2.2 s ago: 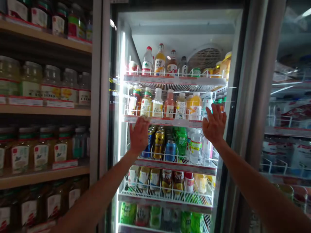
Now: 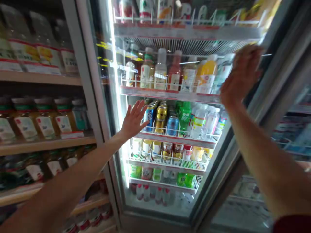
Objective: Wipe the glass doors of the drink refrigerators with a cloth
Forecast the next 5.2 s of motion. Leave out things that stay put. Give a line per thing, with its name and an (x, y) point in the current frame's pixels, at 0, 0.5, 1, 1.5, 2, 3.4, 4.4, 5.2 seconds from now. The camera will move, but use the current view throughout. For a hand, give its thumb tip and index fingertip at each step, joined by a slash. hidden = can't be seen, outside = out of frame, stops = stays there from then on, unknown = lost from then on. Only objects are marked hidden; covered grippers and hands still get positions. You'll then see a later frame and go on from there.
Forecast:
small beige patterned cloth: (249, 52) (200, 124) (162, 126) (130, 128) (124, 118) (214, 114) (200, 113) (249, 86)
left hand: (150, 121)/(148, 106) (148, 130)/(148, 118) (131, 150)/(131, 139) (119, 147)/(116, 135) (112, 146)/(110, 134) (166, 135)/(171, 123) (162, 127)/(163, 114) (157, 107)/(156, 92)
right hand: (234, 75)/(243, 52) (199, 135)/(198, 124) unknown

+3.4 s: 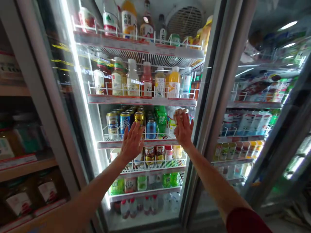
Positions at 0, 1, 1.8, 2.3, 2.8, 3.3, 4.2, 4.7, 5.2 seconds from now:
small beige patterned cloth: (181, 115) (170, 116) (199, 92) (191, 80) (144, 91) (191, 64) (162, 43) (100, 82) (78, 124)
left hand: (143, 140)/(145, 128) (137, 133)/(136, 121) (130, 114)/(127, 100) (122, 107)/(115, 92) (110, 103)/(102, 87) (107, 85)/(100, 66) (94, 74)/(85, 57) (81, 92)/(70, 76) (61, 110)/(50, 94)
right hand: (174, 133)/(173, 123) (173, 125)/(173, 116) (184, 105)/(189, 91) (180, 96)/(184, 80) (158, 99)/(152, 84) (179, 80)/(182, 64) (153, 67)/(150, 41) (116, 91)/(99, 74) (94, 123)/(74, 117)

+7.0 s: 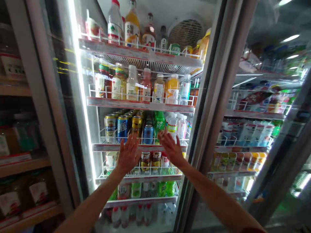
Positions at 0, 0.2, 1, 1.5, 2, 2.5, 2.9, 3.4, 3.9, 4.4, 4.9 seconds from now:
small beige patterned cloth: (163, 136) (162, 129) (161, 129) (133, 139) (127, 133) (140, 113) (123, 120) (98, 106) (141, 110) (156, 96) (168, 76)
left hand: (141, 150)/(141, 138) (132, 149)/(131, 138) (116, 155)/(112, 144) (106, 154)/(98, 142) (102, 154)/(95, 143) (101, 154)/(94, 142) (129, 137)/(122, 123) (113, 119)/(103, 106) (133, 117)/(134, 104) (159, 108)/(163, 97) (180, 99)/(181, 84)
right hand: (168, 145)/(162, 138) (163, 145)/(157, 137) (154, 147)/(151, 138) (141, 149)/(134, 141) (129, 145)/(121, 137) (133, 130)/(129, 119) (128, 140)/(125, 126) (166, 121)/(170, 110) (167, 122)/(170, 111) (189, 123)/(191, 111) (205, 128)/(207, 115)

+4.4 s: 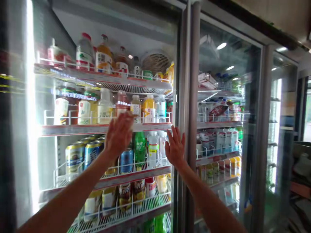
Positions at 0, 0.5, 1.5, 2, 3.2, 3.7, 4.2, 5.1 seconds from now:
small beige patterned cloth: (128, 118) (138, 99) (174, 131) (148, 118) (236, 108) (220, 111) (235, 110) (245, 116)
left hand: (133, 131)/(136, 119) (154, 119)/(153, 106) (169, 140)/(177, 131) (160, 134)/(155, 124) (200, 132)/(207, 121) (206, 129)/(211, 118) (206, 129)/(209, 119) (207, 131)/(212, 121)
right hand: (166, 142)/(167, 130) (183, 145)/(182, 132) (197, 147)/(199, 136) (215, 140)/(219, 129) (222, 118)/(227, 108) (220, 120)/(225, 110) (232, 118)/(233, 110) (239, 124)/(240, 117)

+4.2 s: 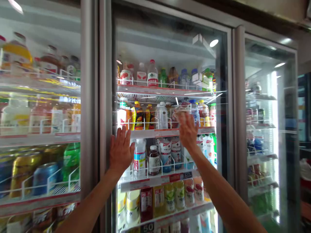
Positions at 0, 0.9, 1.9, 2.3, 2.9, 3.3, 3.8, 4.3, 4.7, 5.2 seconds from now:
small beige patterned cloth: (182, 115) (199, 123) (212, 127) (200, 127) (177, 148) (188, 150) (177, 165) (177, 170) (154, 183) (127, 200)
left hand: (133, 143)/(130, 129) (135, 145)/(129, 132) (136, 146)/(132, 132) (134, 163)/(131, 150) (135, 177)/(131, 165) (136, 183)/(133, 171) (137, 190)/(133, 177) (138, 195)/(134, 181) (132, 201)/(132, 184) (113, 219)/(112, 201)
right hand: (180, 125)/(179, 115) (192, 134)/(194, 124) (195, 139)/(202, 128) (190, 140)/(195, 129) (181, 161)/(181, 150) (184, 164)/(186, 153) (181, 176)/(180, 164) (181, 183)/(179, 171) (159, 196)/(155, 184) (133, 206)/(125, 197)

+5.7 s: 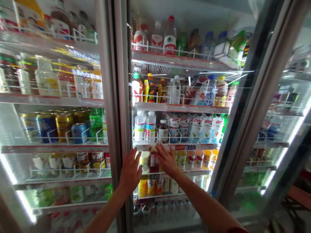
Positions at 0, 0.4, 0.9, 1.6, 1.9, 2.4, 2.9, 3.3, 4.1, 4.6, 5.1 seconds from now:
small beige patterned cloth: (156, 148) (178, 142) (199, 129) (214, 118) (237, 103) (195, 97) (201, 89) (169, 87) (176, 84) (171, 69) (152, 44)
left hand: (139, 164)/(141, 152) (151, 164)/(155, 152) (163, 154)/(165, 143) (154, 133)/(152, 121) (152, 122)/(150, 110) (148, 109)/(145, 95) (146, 110)/(144, 96) (164, 105)/(166, 89) (175, 94)/(177, 80) (172, 81)/(175, 71) (166, 67)/(164, 54)
right hand: (158, 159)/(153, 152) (176, 155)/(173, 146) (193, 144)/(193, 135) (208, 129)/(212, 120) (216, 115)/(224, 106) (200, 107)/(202, 95) (195, 101)/(198, 89) (166, 107)/(165, 93) (210, 95)/(215, 84) (214, 100)/(216, 89) (215, 99)/(217, 89)

